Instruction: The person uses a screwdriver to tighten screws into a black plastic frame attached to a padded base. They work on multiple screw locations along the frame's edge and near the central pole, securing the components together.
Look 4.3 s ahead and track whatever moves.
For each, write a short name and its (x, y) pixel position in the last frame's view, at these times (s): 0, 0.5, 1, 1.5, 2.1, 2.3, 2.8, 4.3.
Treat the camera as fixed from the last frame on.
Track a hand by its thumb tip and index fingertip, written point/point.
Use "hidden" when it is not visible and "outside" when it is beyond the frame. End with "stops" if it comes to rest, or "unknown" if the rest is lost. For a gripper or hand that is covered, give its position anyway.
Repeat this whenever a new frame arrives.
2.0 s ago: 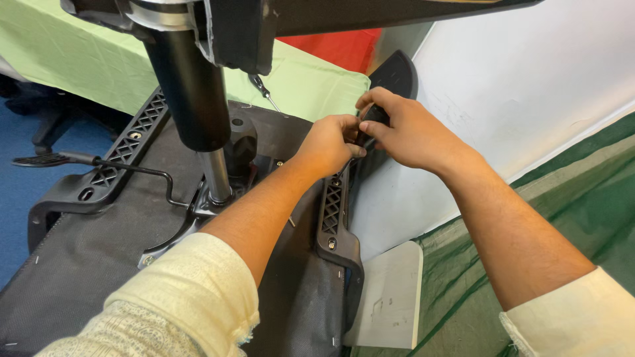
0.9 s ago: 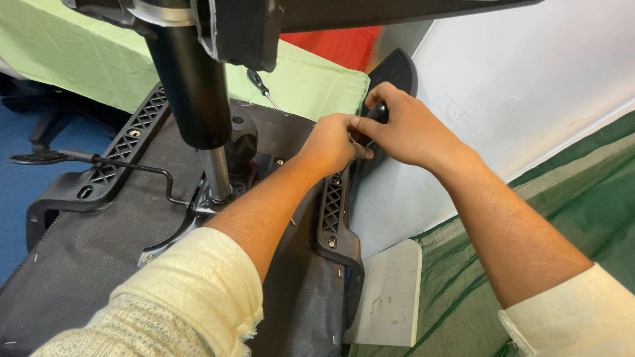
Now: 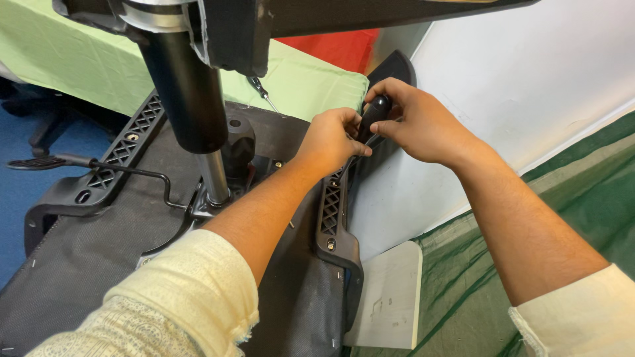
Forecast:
left hand: (367, 155)/(359, 134) (368, 158)/(351, 138) (365, 154)/(352, 139) (365, 150)/(366, 139) (368, 160)/(359, 136) (363, 159)/(357, 141) (368, 162)/(367, 137) (362, 152)/(372, 136)
right hand: (374, 126)/(369, 104) (379, 132)/(361, 112) (367, 131)/(357, 112) (354, 122)/(361, 93) (350, 124)/(377, 118) (354, 121)/(384, 118) (357, 119)/(382, 105) (362, 126)/(374, 107)

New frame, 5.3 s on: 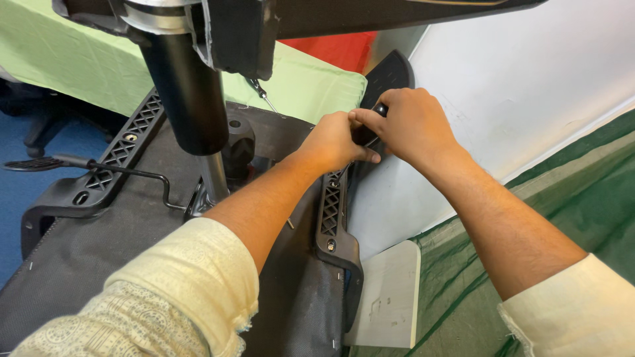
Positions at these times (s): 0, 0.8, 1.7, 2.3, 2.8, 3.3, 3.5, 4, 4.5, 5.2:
left hand: (375, 161)/(371, 132) (375, 161)/(370, 137) (366, 163)/(358, 142) (368, 161)/(358, 148) (365, 161)/(359, 149) (366, 159)/(360, 148) (366, 161)/(360, 147) (372, 162)/(364, 143) (364, 157)/(364, 152) (366, 158)/(363, 145)
right hand: (355, 115)/(382, 126) (358, 117)/(395, 133) (362, 118)/(370, 111) (354, 130)/(367, 118) (372, 135)/(366, 117) (369, 134)/(366, 116) (373, 138)/(366, 121) (363, 128)/(373, 113) (363, 129)/(350, 99) (369, 133)/(355, 117)

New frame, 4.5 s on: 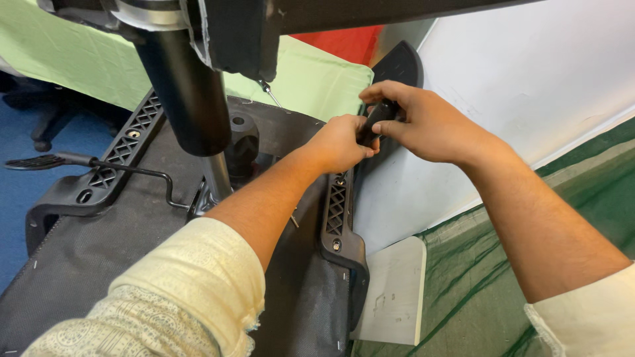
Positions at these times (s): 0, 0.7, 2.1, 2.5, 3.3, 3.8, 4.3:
left hand: (373, 154)/(373, 149) (375, 155)/(372, 141) (381, 155)/(373, 133) (372, 150)/(374, 143) (375, 153)/(370, 137) stops
right hand: (373, 126)/(360, 94) (379, 130)/(365, 113) (377, 121)/(382, 100) (375, 120)/(376, 97) (366, 115)/(380, 106) (377, 124)/(363, 102) (381, 124)/(362, 102)

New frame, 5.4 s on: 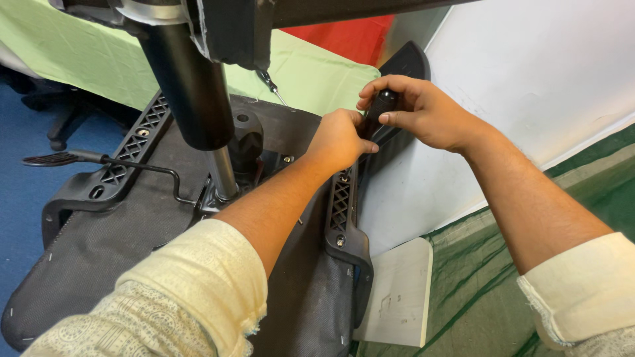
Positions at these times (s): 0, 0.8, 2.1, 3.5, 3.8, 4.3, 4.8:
right hand: (384, 118)/(365, 96) (367, 113)/(363, 94) (375, 112)/(382, 99) (372, 113)/(382, 98) (367, 111)/(380, 99) (369, 111)/(365, 86) (367, 113)/(363, 88)

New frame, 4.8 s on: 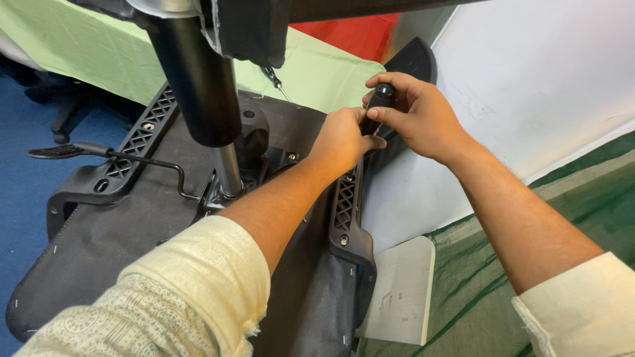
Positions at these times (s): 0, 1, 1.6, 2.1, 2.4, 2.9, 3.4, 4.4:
large black-handled flathead screwdriver: (370, 123) (373, 128) (374, 125) (376, 129) (378, 128) (367, 131) (367, 133) (383, 229)
left hand: (381, 147)/(371, 134) (379, 151)/(376, 144) (381, 142)/(375, 133) (378, 151)/(376, 144) (381, 150)/(379, 145) (368, 149)/(371, 144) (362, 152)/(372, 142) (286, 206)/(286, 196)
right hand: (372, 113)/(369, 88) (376, 113)/(383, 97) (387, 113)/(376, 81) (380, 118)/(375, 87) (385, 118)/(376, 96) (374, 114)/(368, 88) (367, 120)/(375, 98) (393, 179)/(393, 187)

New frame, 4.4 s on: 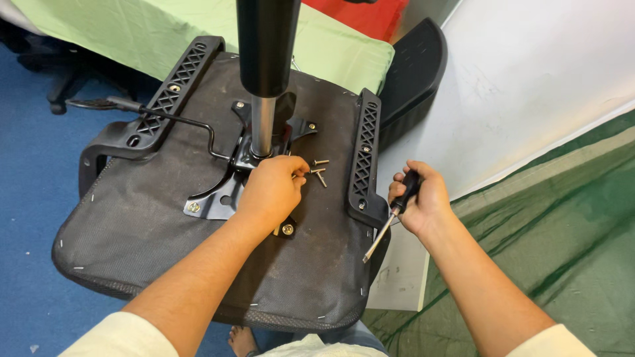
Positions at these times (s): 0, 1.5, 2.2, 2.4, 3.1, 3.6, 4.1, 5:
large black-handled flathead screwdriver: (396, 210) (400, 195) (426, 184) (420, 177) (426, 146) (423, 145) (422, 144) (424, 63)
silver screw: (316, 171) hidden hidden hidden (386, 110) (380, 116) (381, 112) (382, 106)
left hand: (303, 179)/(305, 169) (342, 176)/(331, 175) (364, 132)/(359, 143) (366, 121)/(361, 132) (384, 131)/(376, 112) (399, 136)/(380, 109) (385, 111)/(384, 106) (387, 106)/(384, 103)
right hand: (410, 161)/(409, 169) (367, 137)/(368, 151) (378, 139)/(368, 140) (375, 128)/(369, 130) (398, 101)/(397, 105) (387, 106)/(391, 113) (384, 108)/(388, 110) (451, 22)/(462, 3)

